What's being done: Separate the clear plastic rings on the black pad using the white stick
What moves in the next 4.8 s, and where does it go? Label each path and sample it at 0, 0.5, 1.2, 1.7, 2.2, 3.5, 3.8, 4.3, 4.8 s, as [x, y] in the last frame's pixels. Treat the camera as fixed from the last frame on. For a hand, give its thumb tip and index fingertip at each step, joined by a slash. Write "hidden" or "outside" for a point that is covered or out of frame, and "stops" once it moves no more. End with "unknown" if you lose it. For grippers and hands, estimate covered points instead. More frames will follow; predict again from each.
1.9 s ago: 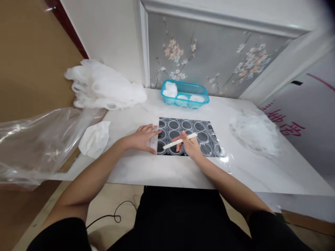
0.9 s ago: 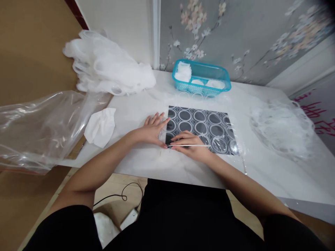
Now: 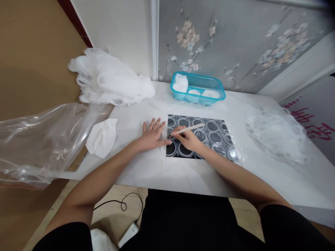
white stick: [187, 130] [187, 128] [210, 114] [204, 132] [202, 138] [221, 136] [202, 143] [228, 137] [227, 138]
left hand: [171, 142]/[165, 122] [169, 142]/[164, 124] [168, 143]/[163, 118] [179, 158]/[182, 145] [179, 162]/[183, 145] [198, 166]/[197, 150] [195, 171]/[198, 150] [210, 161]/[211, 145] [211, 164]/[211, 150]
right hand: [173, 134]/[172, 138] [172, 134]/[171, 138] [194, 112]/[191, 113] [189, 136]/[184, 138] [187, 141]/[183, 141] [207, 138]/[202, 141] [206, 135]/[199, 134] [221, 137]/[216, 140] [222, 137]/[217, 141]

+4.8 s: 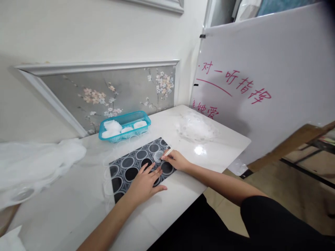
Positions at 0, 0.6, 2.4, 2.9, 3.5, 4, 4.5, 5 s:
white stick: [166, 154] [167, 154] [176, 149] [175, 153] [194, 152] [194, 153] [183, 159] [172, 166]
left hand: [166, 187]/[163, 172] [167, 187]/[164, 172] [180, 182]/[174, 162] [180, 188]/[174, 162] [183, 191]/[180, 167] [181, 192]/[180, 167] [180, 195]/[179, 167] [171, 200]/[168, 176]
right hand: [162, 157]/[163, 161] [163, 158]/[163, 162] [174, 150]/[176, 156] [174, 153]/[170, 155] [183, 158]/[180, 161] [183, 160]/[182, 166] unknown

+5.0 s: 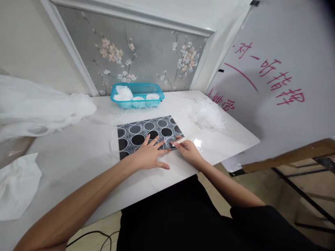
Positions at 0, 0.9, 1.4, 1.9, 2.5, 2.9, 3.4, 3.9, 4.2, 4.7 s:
white stick: [178, 142] [179, 147] [172, 141] [172, 143] [168, 130] [158, 142] [159, 142] [159, 145] [147, 151] [197, 103]
clear plastic disc: hidden hidden [157, 147] [157, 147] [149, 135] hidden hidden hidden hidden hidden
clear plastic disc: hidden hidden hidden hidden hidden [141, 151] [140, 152] [140, 153] [141, 137] hidden
left hand: [171, 169]/[171, 150] [169, 172]/[171, 151] [160, 176]/[162, 154] [158, 176]/[160, 157] [154, 181]/[158, 158] [147, 187]/[146, 162] [150, 192]/[146, 168] [150, 191]/[147, 168] [147, 193]/[148, 170] [143, 170]/[144, 158]
right hand: [175, 143]/[172, 146] [176, 141]/[171, 142] [163, 148]/[159, 150] [162, 150]/[158, 152] [156, 134]/[153, 136] [146, 153]/[144, 155] [146, 154]/[143, 155] [147, 157]/[144, 160] [151, 134]/[146, 137] [184, 105]/[183, 107]

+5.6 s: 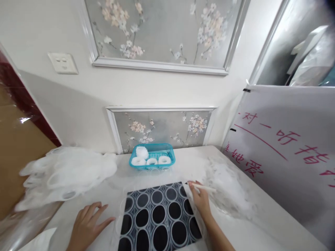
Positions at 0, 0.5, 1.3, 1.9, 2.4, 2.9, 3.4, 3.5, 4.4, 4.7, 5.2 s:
white stick: [202, 187] [199, 189] [192, 191] [142, 205] [141, 208] [142, 210] [135, 219] [150, 186] [160, 211] [159, 213] [159, 217]
left hand: [112, 214]/[108, 206] [110, 213]/[111, 212] [119, 221]/[123, 211] outside outside outside outside outside outside/[142, 238] outside/[141, 238] outside/[141, 237]
right hand: [191, 183]/[186, 183] [185, 187]/[184, 186] [181, 193]/[181, 193] [128, 222]/[128, 228] [128, 226]/[129, 230] [128, 227]/[128, 231] [136, 209]/[131, 214] [143, 188]/[139, 191] [144, 222]/[144, 226] [144, 223]/[143, 228] [144, 226]/[142, 228]

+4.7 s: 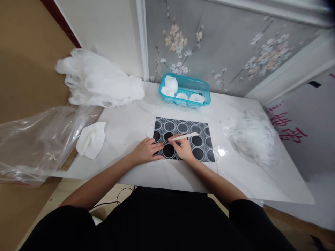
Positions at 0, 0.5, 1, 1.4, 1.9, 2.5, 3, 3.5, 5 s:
white stick: [184, 137] [182, 140] [182, 140] [183, 140] [181, 139] [183, 137] [172, 148] [196, 137] [221, 126]
left hand: [164, 158]/[165, 147] [164, 159]/[165, 147] [163, 159]/[165, 147] [164, 159]/[165, 147] [163, 158]/[165, 147] [163, 156]/[164, 147] [163, 159]/[164, 149] [179, 157]/[177, 146] [178, 168]/[178, 149]
right hand: [170, 139]/[168, 142] [169, 141]/[167, 142] [169, 142]/[167, 142] [170, 141]/[167, 142] [169, 141]/[167, 143] [170, 140]/[168, 143] [167, 145]/[163, 146] [188, 135]/[185, 137] [209, 128]/[204, 126]

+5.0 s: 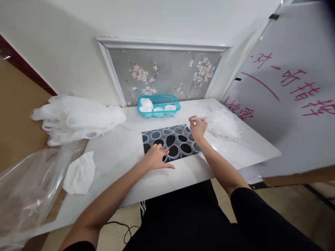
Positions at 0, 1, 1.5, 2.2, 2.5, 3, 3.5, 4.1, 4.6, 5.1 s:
white stick: [194, 122] [188, 145] [198, 135] [202, 138] [200, 137] [198, 145] [221, 134] [215, 147] [211, 151] [222, 132]
left hand: [175, 169]/[170, 154] [188, 164]/[180, 152] [197, 153]/[191, 144] [200, 157]/[194, 145] [200, 157]/[194, 145] [200, 157]/[193, 145] [202, 160]/[195, 147] [207, 167]/[197, 153] [206, 169]/[197, 153] [207, 174]/[199, 153]
right hand: [187, 127]/[183, 127] [182, 144]/[180, 145] [195, 135]/[194, 140] [195, 139]/[192, 142] [196, 137]/[195, 143] [195, 142]/[191, 143] [210, 133]/[206, 137] [201, 149]/[199, 151] [201, 151]/[197, 152] [211, 132]/[206, 135]

